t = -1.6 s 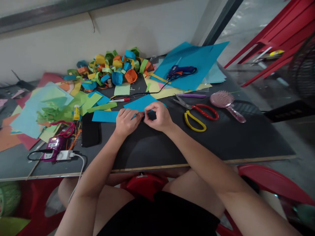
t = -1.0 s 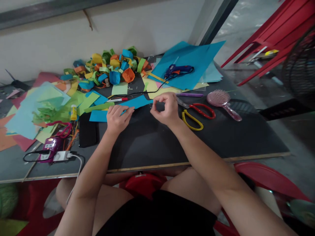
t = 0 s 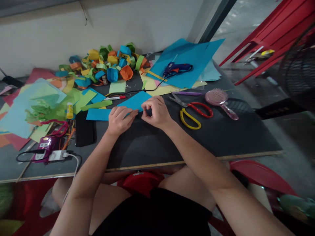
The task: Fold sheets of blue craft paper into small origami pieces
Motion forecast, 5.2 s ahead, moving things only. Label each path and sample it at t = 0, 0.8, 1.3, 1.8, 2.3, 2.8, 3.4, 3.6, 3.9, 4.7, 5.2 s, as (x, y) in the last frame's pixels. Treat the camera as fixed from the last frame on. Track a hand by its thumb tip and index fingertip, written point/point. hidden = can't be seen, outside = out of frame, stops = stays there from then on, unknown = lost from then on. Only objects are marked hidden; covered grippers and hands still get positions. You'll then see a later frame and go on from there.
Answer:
creased blue paper piece: (135, 102) (138, 102) (132, 98) (133, 88) (137, 101) (136, 102) (133, 103) (134, 100) (132, 103) (141, 110) (141, 110)
left hand: (135, 114)/(136, 114) (129, 112)/(132, 109) (117, 106)/(119, 99) (142, 122)/(139, 110) (136, 114)/(140, 109) (136, 115)/(140, 113) (127, 109)/(128, 107) (120, 104)/(122, 102) (111, 97)/(112, 95) (151, 131)/(135, 98) (119, 102)/(116, 102)
right hand: (147, 111)/(147, 111) (159, 103)/(163, 102) (142, 118)/(140, 114) (152, 102)/(147, 94) (142, 110)/(139, 110) (145, 112)/(142, 111) (159, 98)/(158, 94) (159, 94)/(159, 86) (149, 103)/(145, 100) (144, 106)/(140, 108) (151, 100)/(155, 102)

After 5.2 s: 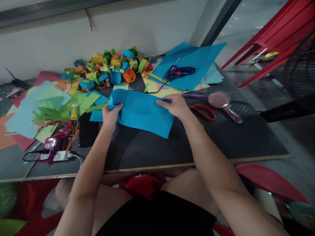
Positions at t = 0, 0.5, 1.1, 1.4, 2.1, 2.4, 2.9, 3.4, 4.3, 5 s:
creased blue paper piece: (144, 112) (148, 115) (141, 125) (142, 128) (143, 129) (143, 129) (143, 130) (144, 132) (142, 127) (143, 128)
left hand: (123, 104)/(120, 104) (125, 106)/(125, 105) (138, 109)/(140, 107) (140, 110)/(141, 109) (142, 113)/(141, 111) (142, 113)/(141, 112) (139, 112)/(140, 110) (135, 113)/(127, 121) (131, 109)/(126, 116) (122, 119)/(121, 112)
right hand: (154, 102)/(158, 104) (153, 101)/(152, 99) (143, 108)/(142, 111) (143, 109)/(143, 114) (145, 111)/(144, 115) (145, 111)/(144, 115) (145, 110)/(143, 114) (144, 113)/(145, 117) (149, 110)/(151, 110) (160, 96)/(161, 103)

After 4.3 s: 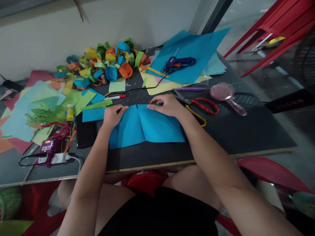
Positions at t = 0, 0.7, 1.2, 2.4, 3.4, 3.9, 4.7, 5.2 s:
creased blue paper piece: (141, 125) (142, 126) (139, 112) (137, 108) (137, 108) (140, 99) (136, 99) (118, 100)
left hand: (128, 106)/(124, 114) (120, 117)/(118, 110) (107, 99)/(106, 102) (102, 99)/(103, 108) (107, 98)/(98, 91) (106, 98)/(104, 97) (105, 99)/(106, 106) (102, 100)/(104, 106)
right hand: (147, 107)/(149, 106) (158, 91)/(160, 98) (161, 88)/(169, 97) (165, 84)/(175, 96) (162, 87)/(164, 96) (166, 83)/(172, 93) (166, 84)/(172, 94) (168, 82)/(173, 93)

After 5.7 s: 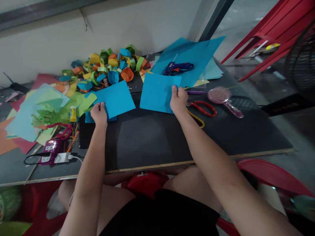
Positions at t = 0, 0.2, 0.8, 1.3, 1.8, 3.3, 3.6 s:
creased blue paper piece: (117, 101) (116, 100) (121, 102) (141, 104) (138, 99) (135, 99) (135, 99)
blue paper half: (159, 93) (160, 92) (144, 104) hidden hidden hidden hidden
right hand: (174, 83)/(175, 95) (175, 83)/(176, 95) (157, 92)/(160, 103) (157, 92)/(155, 96) (156, 96)/(150, 95) (152, 97)/(152, 103) (151, 98)/(151, 104)

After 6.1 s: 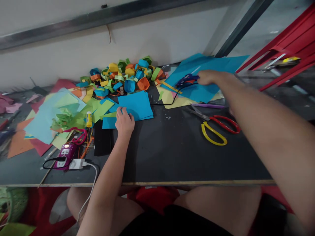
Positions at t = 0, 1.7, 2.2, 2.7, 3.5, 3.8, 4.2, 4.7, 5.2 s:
creased blue paper piece: (135, 106) (122, 108) stops
large blue paper sheet: (207, 75) hidden hidden (152, 106) (161, 134) (172, 164) (161, 121) (152, 110) (166, 126)
dark blue glue gun: (188, 80) (165, 88) stops
left hand: (129, 114)/(126, 108) (116, 112)/(109, 107) (128, 112)/(118, 105) unknown

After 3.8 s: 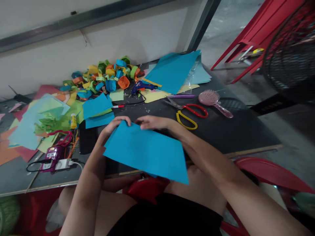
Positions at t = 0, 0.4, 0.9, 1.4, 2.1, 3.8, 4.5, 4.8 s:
large blue paper sheet: (145, 151) (137, 116) (127, 107) (142, 119) (144, 124) (138, 126) (140, 129) (141, 130)
left hand: (127, 120)/(128, 123) (115, 106)/(126, 109) (122, 110)/(118, 109) (137, 120)/(132, 114) (128, 112)/(127, 111) (122, 111)/(119, 109) (128, 112)/(127, 118) (129, 114)/(129, 118)
right hand: (141, 126)/(136, 126) (141, 111)/(141, 105) (141, 113)/(144, 113) unknown

